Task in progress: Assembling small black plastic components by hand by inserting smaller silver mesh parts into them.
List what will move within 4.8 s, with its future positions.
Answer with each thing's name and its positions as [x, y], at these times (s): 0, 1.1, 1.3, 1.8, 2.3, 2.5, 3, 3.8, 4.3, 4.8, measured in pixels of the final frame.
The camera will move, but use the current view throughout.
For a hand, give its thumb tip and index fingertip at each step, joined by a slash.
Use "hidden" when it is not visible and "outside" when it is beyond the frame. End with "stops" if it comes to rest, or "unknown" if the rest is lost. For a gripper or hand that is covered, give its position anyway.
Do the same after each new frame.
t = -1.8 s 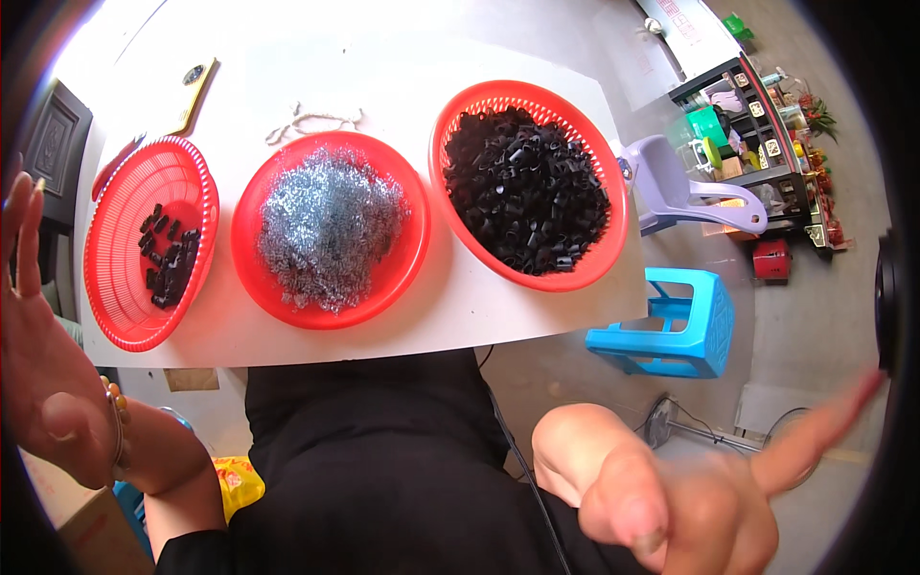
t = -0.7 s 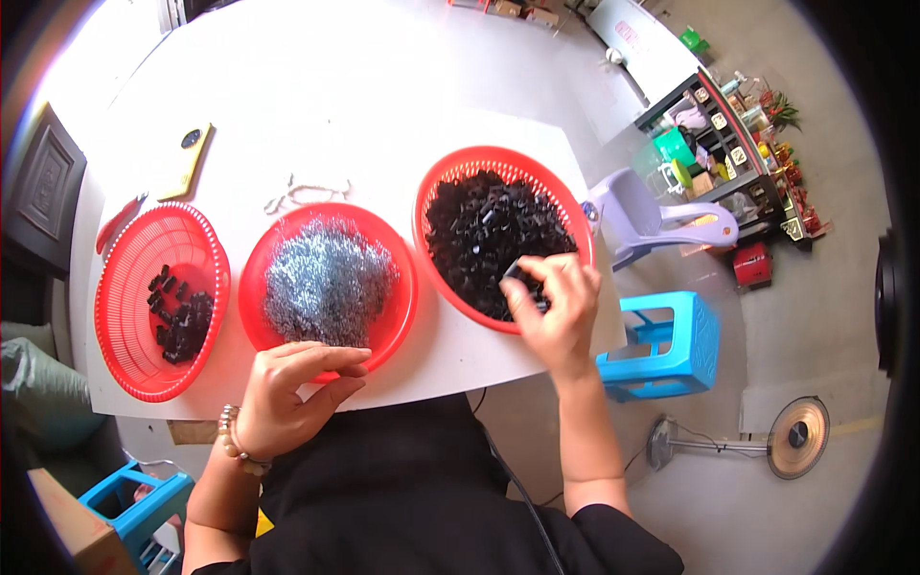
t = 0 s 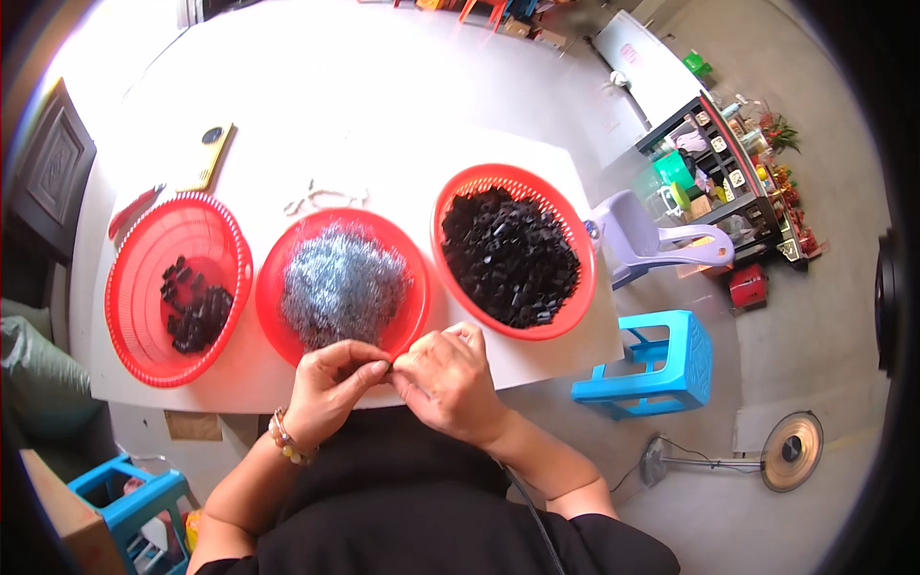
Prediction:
black plastic clip half: [388, 368] [347, 362] [345, 350] [368, 350] [371, 375] [353, 371] [363, 357] [360, 353] [377, 351] [372, 350]
small silver spring: hidden hidden [396, 328] [373, 356] hidden hidden hidden hidden hidden hidden
black plastic clip half: hidden hidden hidden hidden hidden hidden hidden [531, 281] [391, 351] [392, 347]
left hand: [380, 365]/[386, 357] [342, 366]/[349, 347] [337, 349]/[345, 332] [359, 352]/[365, 336] [360, 371]/[374, 359] [339, 365]/[352, 348] [349, 354]/[364, 337] [346, 350]/[358, 336] [364, 348]/[370, 330] [355, 349]/[365, 330]
right hand: [398, 375]/[401, 366] [406, 320]/[411, 318] [405, 334]/[409, 329] [381, 364]/[382, 356] [373, 383]/[371, 329] [405, 374]/[403, 330] [558, 283]/[563, 272] [533, 287]/[531, 271] [413, 355]/[386, 329] [401, 349]/[391, 326]

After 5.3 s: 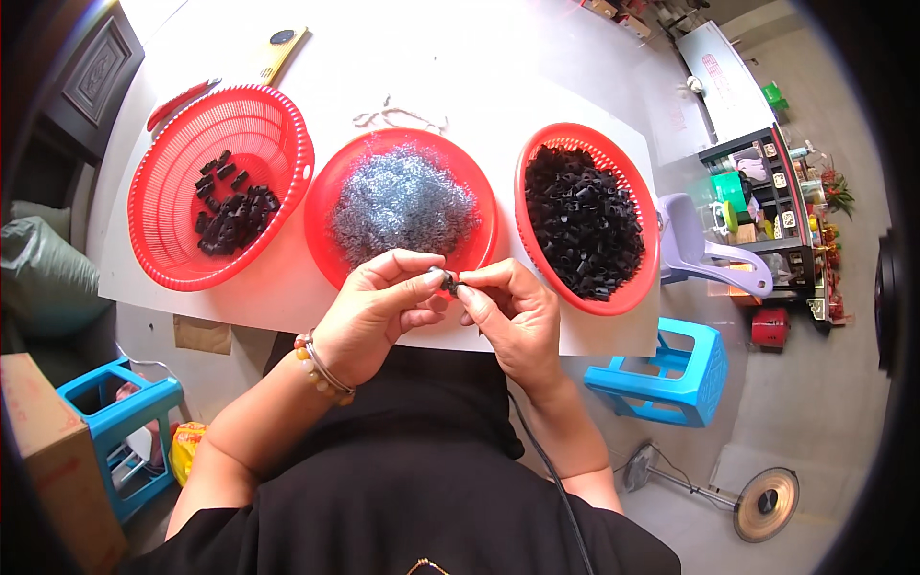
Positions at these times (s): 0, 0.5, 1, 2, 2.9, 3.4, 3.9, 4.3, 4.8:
black plastic clip half: [447, 280] [440, 283] [443, 281] [453, 304] [447, 328] [442, 319] [445, 329] [449, 316] [463, 307]
black plastic clip half: [456, 286] [450, 287] [451, 288] [456, 303] [449, 327] [444, 319] [446, 329] [452, 316] [465, 307]
left hand: [428, 277]/[438, 261] [438, 287]/[439, 269] [441, 287]/[445, 263] [436, 316]/[451, 264] [438, 339]/[450, 298] [430, 334]/[445, 296] [434, 338]/[454, 301] [429, 335]/[454, 292] [453, 355]/[472, 282]
right hand: [466, 293]/[465, 280] [462, 294]/[459, 284] [455, 302]/[461, 264] [438, 333]/[452, 289] [436, 355]/[446, 311] [427, 352]/[436, 303] [432, 354]/[439, 311] [434, 348]/[442, 300] [446, 331]/[458, 293]

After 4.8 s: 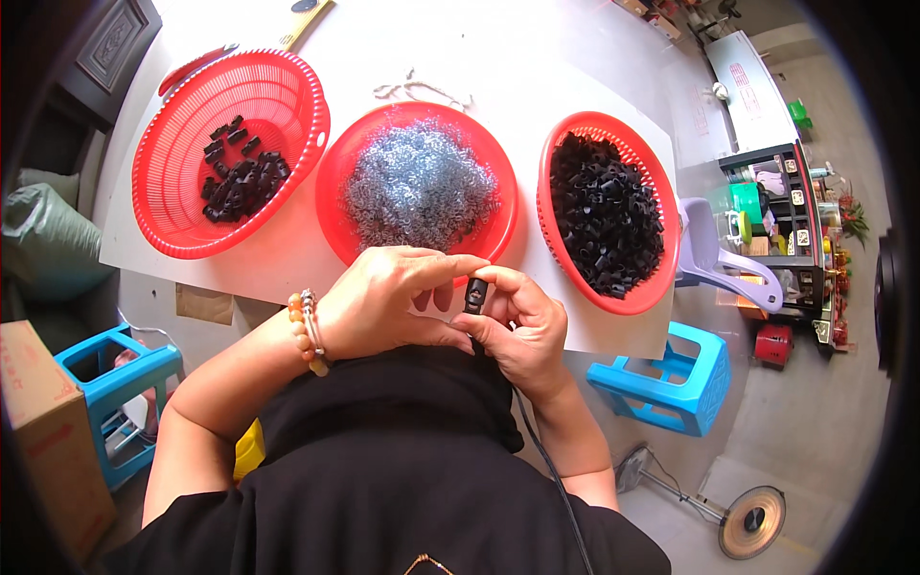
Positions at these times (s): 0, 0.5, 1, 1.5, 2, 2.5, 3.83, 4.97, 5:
black plastic clip half: [476, 293] [466, 283] [445, 265] [257, 133] hidden hidden hidden hidden hidden
black plastic clip half: [477, 293] [468, 283] [447, 268] [260, 135] hidden hidden hidden hidden hidden
black plastic clip half: hidden hidden hidden hidden hidden [646, 245] [412, 254] [437, 274] [435, 275]
left hand: [461, 343]/[487, 267] [455, 326]/[481, 260] [444, 265]/[460, 199] [261, 141]/[259, 118] [209, 177]/[212, 159] [215, 168]/[214, 157] [399, 234]/[416, 235] [424, 258]/[440, 251] [424, 258]/[441, 251]
right hand: [456, 317]/[471, 278] [451, 298]/[465, 264] [426, 285]/[446, 231] [652, 241]/[653, 245] [640, 254]/[642, 250] [651, 253]/[653, 249] [481, 246]/[490, 247] [449, 280]/[471, 262] [447, 283]/[472, 259]

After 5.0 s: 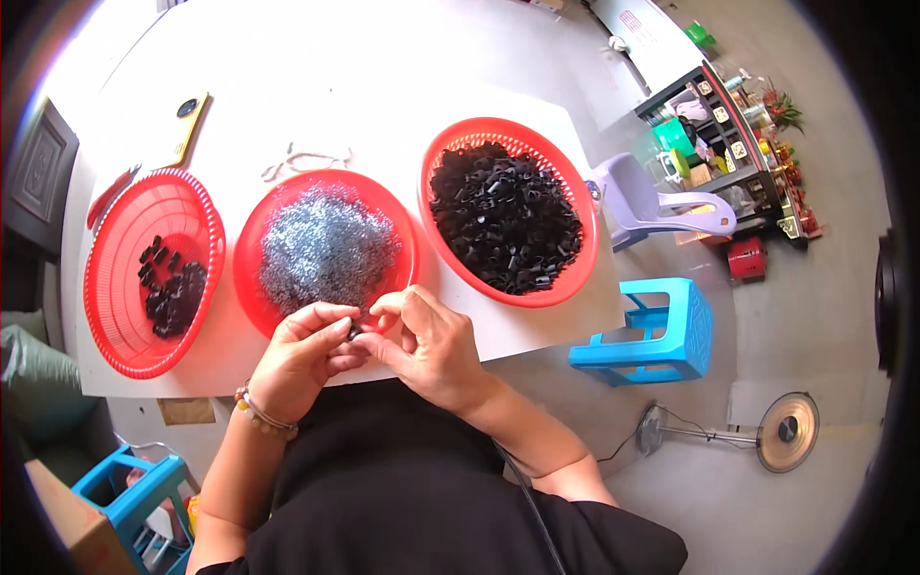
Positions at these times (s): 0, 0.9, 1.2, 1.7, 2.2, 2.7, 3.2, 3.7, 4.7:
black plastic clip half: [354, 331] [299, 300] [305, 299] [350, 315] [372, 321] [362, 313] [370, 315] [374, 305] [364, 305]
black plastic clip half: hidden hidden [502, 228] [423, 304] [383, 326] [373, 317] [380, 315] [384, 307] [372, 308]
left hand: [339, 319]/[353, 307] [285, 298]/[291, 280] [291, 297]/[298, 275] [335, 308]/[344, 290] [365, 325]/[374, 306] [351, 313]/[360, 295] [357, 315]/[362, 300] [352, 303]/[363, 286] [359, 307]/[359, 290]
right hand: [365, 335]/[377, 306] [497, 227]/[499, 224] [499, 233]/[505, 228] [422, 317]/[427, 294] [401, 331]/[400, 321] [384, 325]/[382, 314] [390, 314]/[389, 293] [396, 304]/[391, 291] [383, 309]/[384, 307]

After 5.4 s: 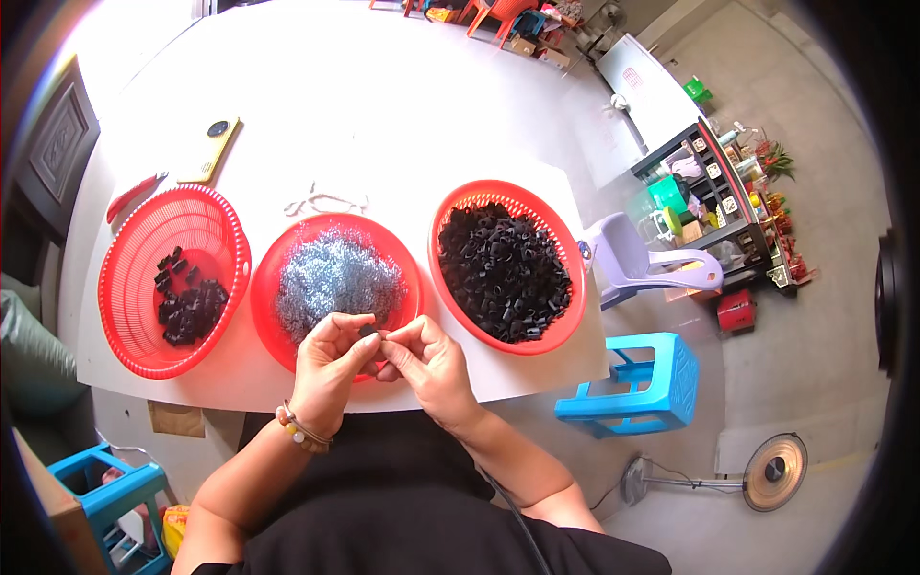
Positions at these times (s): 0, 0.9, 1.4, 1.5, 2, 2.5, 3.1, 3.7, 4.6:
black plastic clip half: [369, 332] [377, 350] [383, 352] [384, 355] [381, 352] [359, 336] [362, 328] [364, 328] [367, 321]
black plastic clip half: [375, 335] [379, 351] [386, 353] [387, 356] [383, 353] [374, 352] hidden hidden hidden
left hand: [371, 337]/[372, 319] [378, 361]/[379, 312] [380, 371]/[382, 320] [380, 375]/[382, 326] [378, 368]/[379, 325] [365, 338]/[367, 327] [368, 331]/[366, 321] stops
right hand: [385, 344]/[388, 342] [377, 374]/[374, 336] [385, 375]/[384, 332] [388, 378]/[384, 336] [378, 376]/[380, 334] [372, 363]/[382, 343] [379, 343]/[376, 335] [383, 345]/[378, 339] [385, 337]/[380, 332]

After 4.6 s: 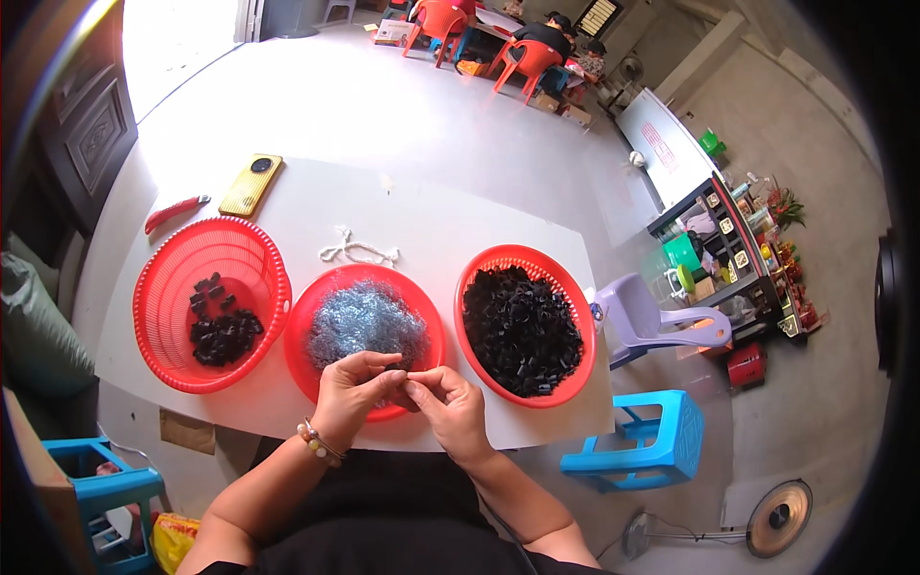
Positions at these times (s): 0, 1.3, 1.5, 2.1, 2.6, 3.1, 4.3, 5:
black plastic clip half: [395, 368] [412, 404] [414, 405] [419, 414] [416, 415] [416, 416] [416, 410] [408, 397]
left hand: [396, 373]/[398, 360] [412, 413]/[412, 363] [406, 420]/[413, 367] [408, 424]/[414, 361] [408, 425]/[415, 374] [405, 426]/[414, 387] [411, 438]/[421, 387] [408, 423]/[416, 364]
right hand: [410, 384]/[406, 378] [406, 435]/[406, 391] [403, 434]/[407, 391] [407, 444]/[412, 396] [406, 440]/[410, 398] [406, 444]/[402, 405] [401, 425]/[410, 398] [397, 411]/[411, 376]

